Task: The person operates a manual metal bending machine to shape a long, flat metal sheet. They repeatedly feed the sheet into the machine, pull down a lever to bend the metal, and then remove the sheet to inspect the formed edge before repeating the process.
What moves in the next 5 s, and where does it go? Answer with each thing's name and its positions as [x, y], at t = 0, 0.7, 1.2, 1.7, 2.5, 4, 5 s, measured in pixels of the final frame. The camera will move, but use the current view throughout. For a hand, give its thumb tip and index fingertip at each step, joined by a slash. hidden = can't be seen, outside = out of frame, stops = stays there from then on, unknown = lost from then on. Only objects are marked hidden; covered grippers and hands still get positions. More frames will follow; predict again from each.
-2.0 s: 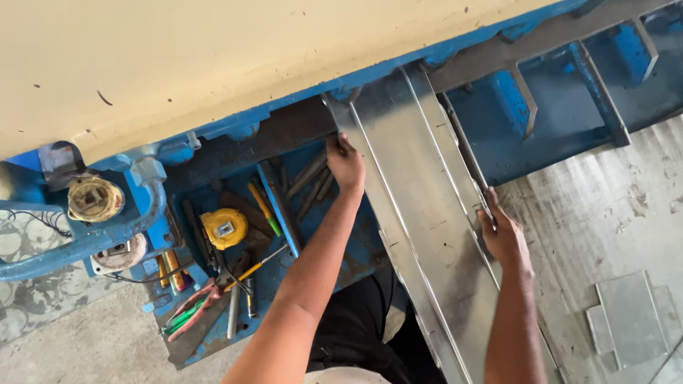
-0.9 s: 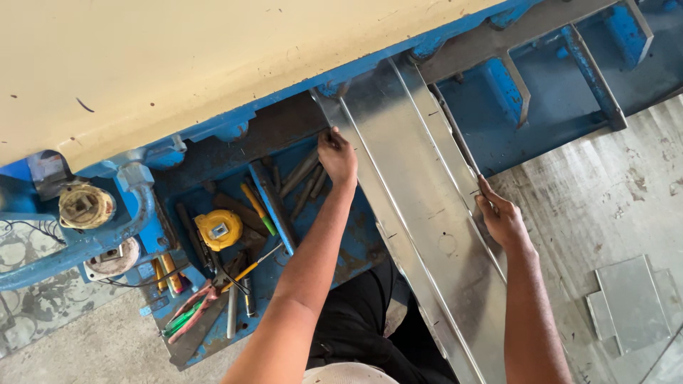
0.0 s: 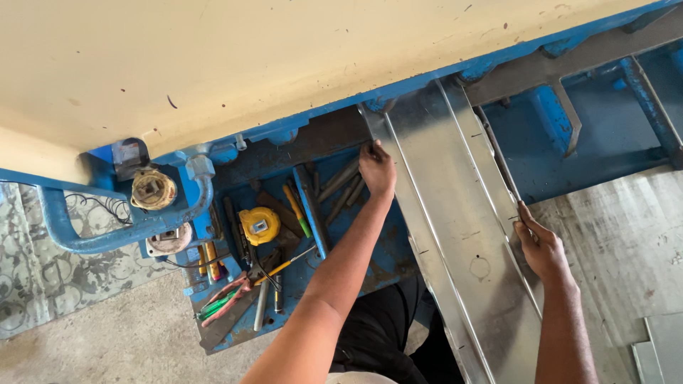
long ribbed silver metal sheet: [464, 229] [467, 237] [467, 234] [466, 241] [466, 228] [453, 208] [448, 209]
left hand: [377, 140]/[380, 148] [377, 143]/[379, 152] [379, 142]/[382, 151] [379, 153]/[378, 155] [387, 172]/[392, 177] [380, 148]/[374, 142] [378, 150]/[374, 146]
right hand: [517, 223]/[523, 205] [516, 226]/[522, 206] [516, 227]/[523, 207] [517, 227]/[523, 206] [515, 215]/[538, 193] [515, 213]/[520, 202] [510, 213]/[515, 202]

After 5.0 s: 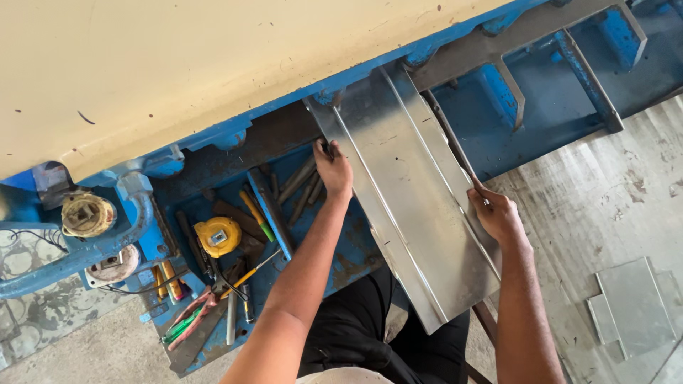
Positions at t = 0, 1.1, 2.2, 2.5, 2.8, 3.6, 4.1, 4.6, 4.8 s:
long ribbed silver metal sheet: [411, 195] [414, 191] [415, 196] [417, 198] [411, 193] [396, 159] [393, 152] [390, 148] [391, 147]
left hand: [334, 143]/[331, 138] [336, 141]/[333, 137] [334, 140]/[334, 143] [335, 143]/[336, 148] [336, 141]/[336, 151] [333, 139]/[337, 153] [333, 137]/[338, 139] stops
right hand: [470, 192]/[474, 180] [473, 190]/[478, 177] [476, 189]/[480, 180] [487, 207]/[505, 187] [514, 291]/[510, 255] [440, 234]/[437, 181] [442, 203]/[445, 161] [443, 192]/[450, 150] [443, 194]/[451, 150]

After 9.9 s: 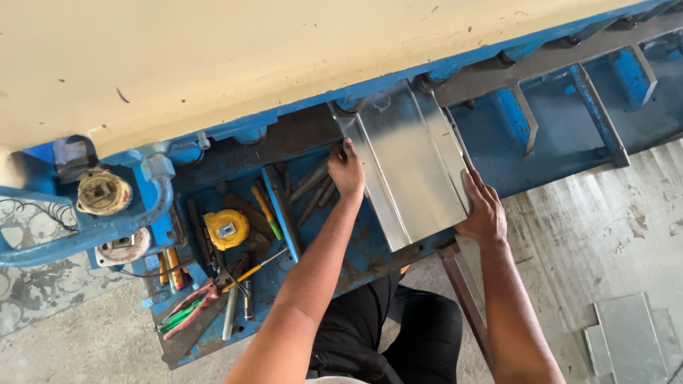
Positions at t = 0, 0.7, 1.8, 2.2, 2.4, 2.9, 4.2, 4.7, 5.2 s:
long ribbed silver metal sheet: [403, 162] [398, 138] [391, 118] stops
right hand: [452, 208]/[465, 170] [441, 173]/[446, 123] [424, 140]/[441, 108] [423, 140]/[441, 109] [421, 140]/[439, 108] [420, 142]/[442, 107] [420, 144]/[441, 108] [418, 146]/[441, 109] [423, 153]/[432, 124]

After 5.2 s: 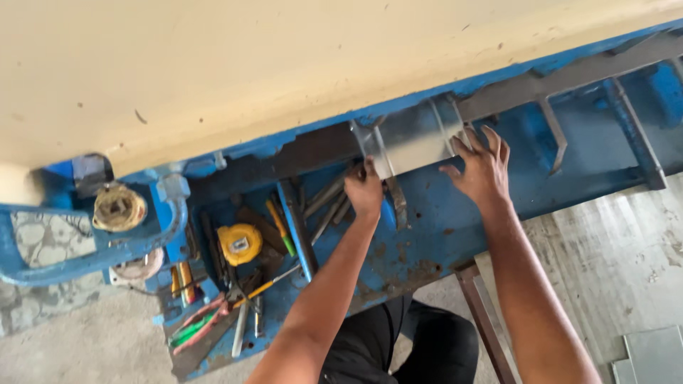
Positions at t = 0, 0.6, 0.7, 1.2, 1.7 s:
long ribbed silver metal sheet: [411, 137] [410, 111] hidden hidden hidden
left hand: [368, 154]/[374, 172] [357, 160]/[377, 179] [362, 160]/[379, 180] [380, 206]/[377, 205] [360, 263]/[351, 253]
right hand: [445, 171]/[456, 142] [422, 119]/[426, 106] [419, 148]/[432, 136] [418, 229]/[429, 207] [455, 307]/[463, 289]

